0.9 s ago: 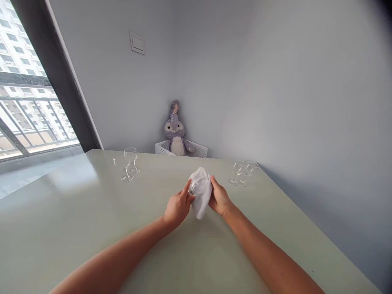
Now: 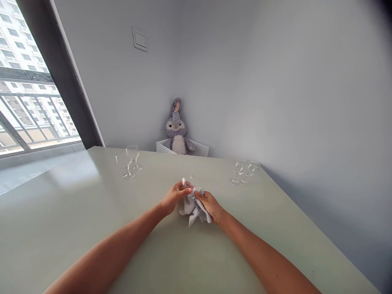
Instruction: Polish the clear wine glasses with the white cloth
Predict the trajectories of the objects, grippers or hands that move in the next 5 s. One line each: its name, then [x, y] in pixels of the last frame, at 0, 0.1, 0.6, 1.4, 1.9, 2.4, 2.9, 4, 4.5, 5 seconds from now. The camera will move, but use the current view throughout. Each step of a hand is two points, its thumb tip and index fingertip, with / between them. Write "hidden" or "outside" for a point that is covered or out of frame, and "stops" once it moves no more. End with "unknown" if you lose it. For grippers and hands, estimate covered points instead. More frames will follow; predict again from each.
white cloth: [196, 208] [196, 203] [186, 198] [187, 213] [187, 213] [187, 213] [187, 213] [181, 220] [187, 208] [208, 210]
clear wine glass: [188, 187] [187, 187] [175, 184] [197, 191] [227, 173] [226, 169] stops
clear wine glass: [124, 165] [124, 165] [124, 165] [124, 165] [124, 165] [124, 165] [124, 165] [124, 165] [122, 165] [139, 166]
left hand: [192, 189]/[192, 187] [191, 189]/[190, 186] [180, 181]/[178, 180] [202, 202]/[195, 182] [193, 194]/[191, 182] [190, 190]/[189, 187] [187, 190]/[187, 186] [186, 181]/[183, 191] [130, 170]/[117, 168] [146, 167]/[141, 167]
right hand: [195, 191]/[192, 200] [194, 193]/[192, 194] [191, 209]/[183, 205] [202, 194]/[200, 197] [220, 179]/[218, 180] [222, 178]/[221, 178] [222, 178]/[221, 179] [178, 237]/[174, 219] [187, 220]/[180, 219] [221, 188]/[209, 191]

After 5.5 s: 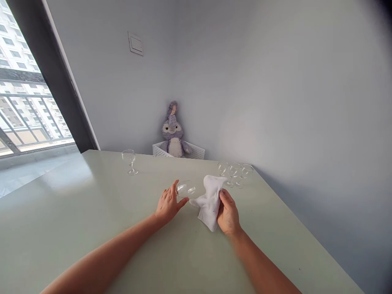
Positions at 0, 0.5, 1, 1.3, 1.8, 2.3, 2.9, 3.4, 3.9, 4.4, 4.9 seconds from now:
white cloth: [209, 201] [191, 225] [198, 221] [201, 223] [198, 226] [193, 221] [204, 200] [201, 195] [205, 204] [204, 199] [195, 206]
clear wine glass: [183, 190] [190, 206] [189, 205] [191, 211] [188, 212] [189, 204] [189, 207] [186, 196] [199, 213] [191, 197] [194, 193]
left hand: [186, 197]/[179, 182] [191, 211]/[190, 195] [190, 214]/[190, 201] [192, 211]/[193, 214] [188, 209]/[185, 223] [189, 210]/[189, 200] [186, 206]/[188, 213] [184, 197]/[184, 202] [194, 218]/[197, 206] [189, 205]/[188, 190] [189, 201]/[191, 191]
right hand: [220, 193]/[214, 192] [192, 215]/[188, 221] [199, 216]/[198, 218] [204, 216]/[203, 218] [201, 221]/[198, 220] [196, 217]/[193, 214] [207, 207]/[199, 204] [199, 214]/[194, 198] [207, 198]/[202, 205] [209, 203]/[202, 194] [195, 210]/[189, 202]

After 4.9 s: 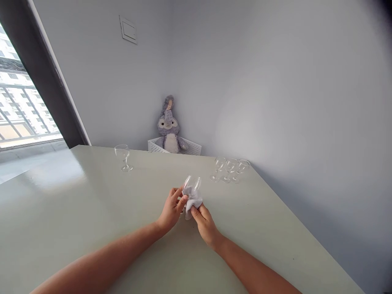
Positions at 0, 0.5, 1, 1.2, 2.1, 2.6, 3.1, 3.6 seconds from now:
white cloth: [193, 202] [188, 227] [192, 223] [190, 225] [197, 216] [178, 239] [177, 250] [177, 250]
clear wine glass: [191, 189] [184, 196] [186, 193] [185, 191] [180, 195] [171, 185] [200, 194] [221, 177]
left hand: [186, 196]/[188, 186] [190, 204]/[188, 185] [195, 203]/[190, 189] [193, 200]/[188, 188] [187, 194]/[185, 194] [181, 189]/[170, 180] [194, 211]/[189, 189] [186, 208]/[191, 192]
right hand: [192, 205]/[186, 198] [190, 211]/[188, 214] [193, 210]/[191, 214] [194, 215]/[192, 215] [198, 204]/[194, 205] [191, 207]/[186, 223] [196, 202]/[195, 205] [218, 188]/[217, 194]

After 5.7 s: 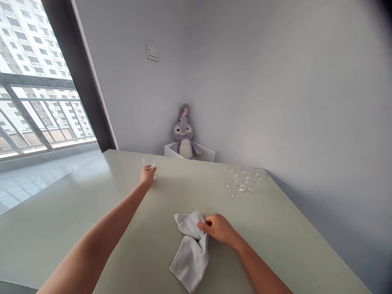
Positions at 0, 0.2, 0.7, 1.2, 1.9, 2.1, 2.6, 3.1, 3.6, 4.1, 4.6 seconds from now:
white cloth: [192, 247] [197, 240] [223, 210] [206, 218] [209, 228] [209, 224] [209, 225] [212, 221] [200, 209] [210, 208] [204, 215]
clear wine glass: hidden [168, 171] [188, 191] [199, 207] [199, 216] [203, 207] [203, 207] [201, 217] [189, 204] [203, 204] [209, 200]
right hand: [201, 222]/[213, 231] [203, 214]/[207, 220] [234, 197]/[230, 199] [199, 218]/[196, 214] [210, 217]/[206, 220] [211, 207]/[206, 208] [209, 211]/[205, 209] [214, 225]/[212, 224] [202, 219]/[195, 206] [220, 197]/[210, 197] [205, 209]/[199, 208]

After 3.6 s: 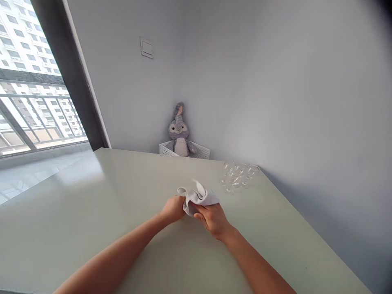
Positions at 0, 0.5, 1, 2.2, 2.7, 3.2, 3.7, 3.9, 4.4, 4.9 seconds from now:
white cloth: [197, 198] [208, 197] [202, 201] [203, 208] [208, 207] [213, 218] [213, 218] [213, 218] [215, 207] hidden
clear wine glass: [186, 198] [199, 197] [205, 192] [189, 197] [193, 206] [201, 199] [254, 186] [249, 181] [248, 181] [245, 184]
left hand: [191, 205]/[187, 209] [197, 204]/[196, 190] [199, 208]/[201, 192] [191, 193]/[189, 189] [199, 209]/[192, 192] [209, 206]/[201, 184] [198, 226]/[200, 205] [197, 232]/[204, 214] [189, 218]/[198, 211] [203, 214]/[207, 218]
right hand: [198, 212]/[192, 200] [216, 191]/[206, 191] [201, 202]/[196, 202] [204, 204]/[205, 205] [204, 199]/[199, 206] [204, 206]/[204, 200] [246, 195]/[246, 202] [243, 189]/[241, 194] [243, 192]/[242, 190] [210, 222]/[205, 216]

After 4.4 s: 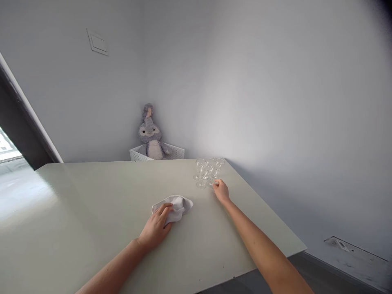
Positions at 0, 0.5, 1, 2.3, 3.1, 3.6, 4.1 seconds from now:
white cloth: [175, 207] [195, 264] [184, 224] [159, 273] hidden hidden [157, 223]
left hand: [167, 221]/[175, 212] [178, 213]/[182, 216] [162, 188]/[168, 187] [163, 194]/[168, 196] [150, 219]/[144, 217] [152, 208]/[151, 208] [145, 205]/[149, 207]
right hand: [213, 184]/[213, 183] [186, 219]/[181, 215] [203, 208]/[203, 208] [194, 222]/[192, 221] [225, 210]/[213, 206] [223, 206]/[217, 201] [189, 221]/[183, 214]

